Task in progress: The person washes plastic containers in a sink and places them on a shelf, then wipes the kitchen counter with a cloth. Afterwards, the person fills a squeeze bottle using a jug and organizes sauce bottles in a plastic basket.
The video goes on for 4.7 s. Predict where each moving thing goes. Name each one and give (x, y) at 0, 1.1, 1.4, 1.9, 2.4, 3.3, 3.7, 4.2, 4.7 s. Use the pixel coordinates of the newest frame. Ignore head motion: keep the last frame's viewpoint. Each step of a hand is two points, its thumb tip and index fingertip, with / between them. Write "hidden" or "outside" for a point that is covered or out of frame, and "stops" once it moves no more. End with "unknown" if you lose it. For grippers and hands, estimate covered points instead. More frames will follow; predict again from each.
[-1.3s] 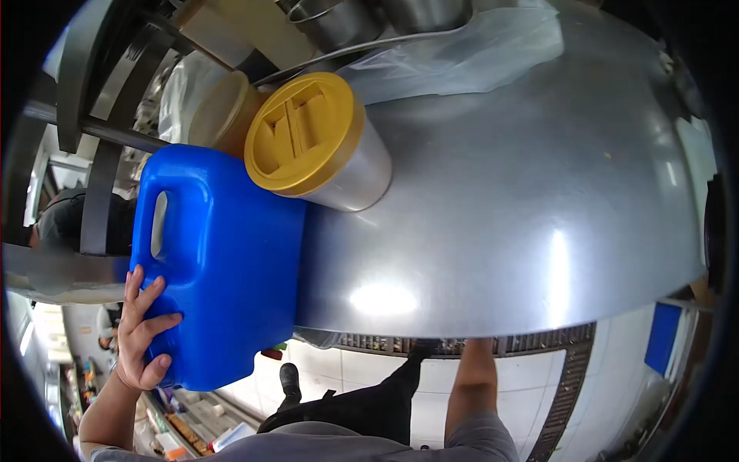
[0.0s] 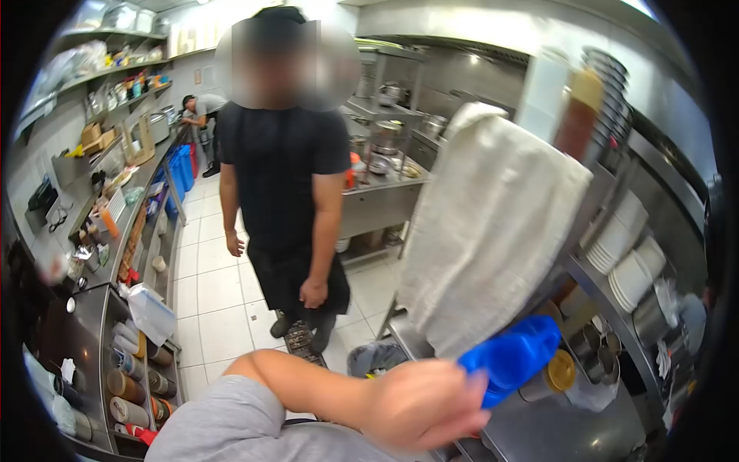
left hand: (472, 424)/(492, 385) (139, 237)/(136, 228) (126, 232)/(123, 229) (109, 213)/(96, 212) stops
right hand: (409, 460)/(406, 460) (194, 259)/(195, 261) (152, 237)/(153, 240) (117, 215)/(115, 211) (112, 211)/(109, 209) (102, 208)/(102, 210) stops

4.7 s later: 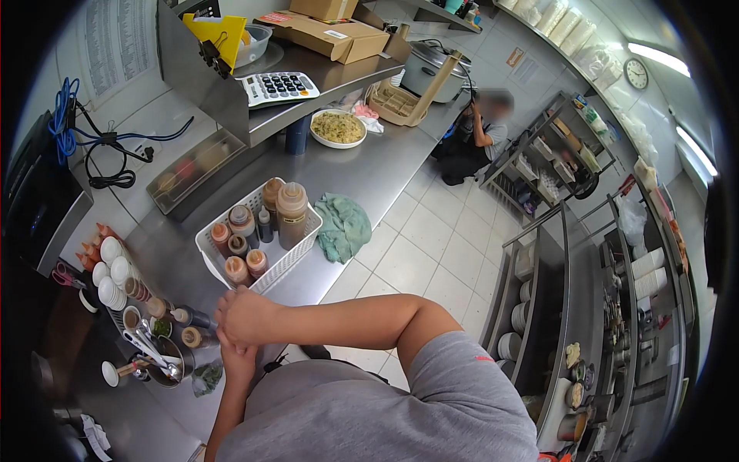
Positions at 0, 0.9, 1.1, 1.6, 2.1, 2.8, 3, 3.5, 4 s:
orange sauce squeeze bottle: hidden (246, 335) (259, 307) (272, 233) (276, 244) stops
translucent squeeze bottle cap: hidden (244, 333) (268, 296) (275, 226) (283, 230) stops
brown sauce bottle with tan cap: (197, 337) (197, 337) (197, 337) (197, 337) (197, 337) (247, 212) (233, 223) hidden hidden
dark sauce bottle with clear cap: (192, 318) (192, 318) (192, 318) (192, 318) (192, 318) (192, 314) (171, 291) (210, 220) (213, 241)
left hand: (257, 339)/(224, 316) (255, 347)/(229, 326) (250, 357)/(232, 337) (238, 360)/(230, 346) (163, 358)/(157, 352) (199, 321)/(179, 307) (182, 297)/(155, 283) (223, 234)/(201, 210) (229, 267)/(216, 236)
right hand: (232, 340)/(231, 317) (246, 349)/(230, 317) (253, 317)/(241, 279) (268, 245)/(262, 220) (203, 354)/(187, 333) (241, 224)/(235, 196) (239, 232)/(231, 210) (221, 225)/(215, 203) (256, 232)/(249, 216)

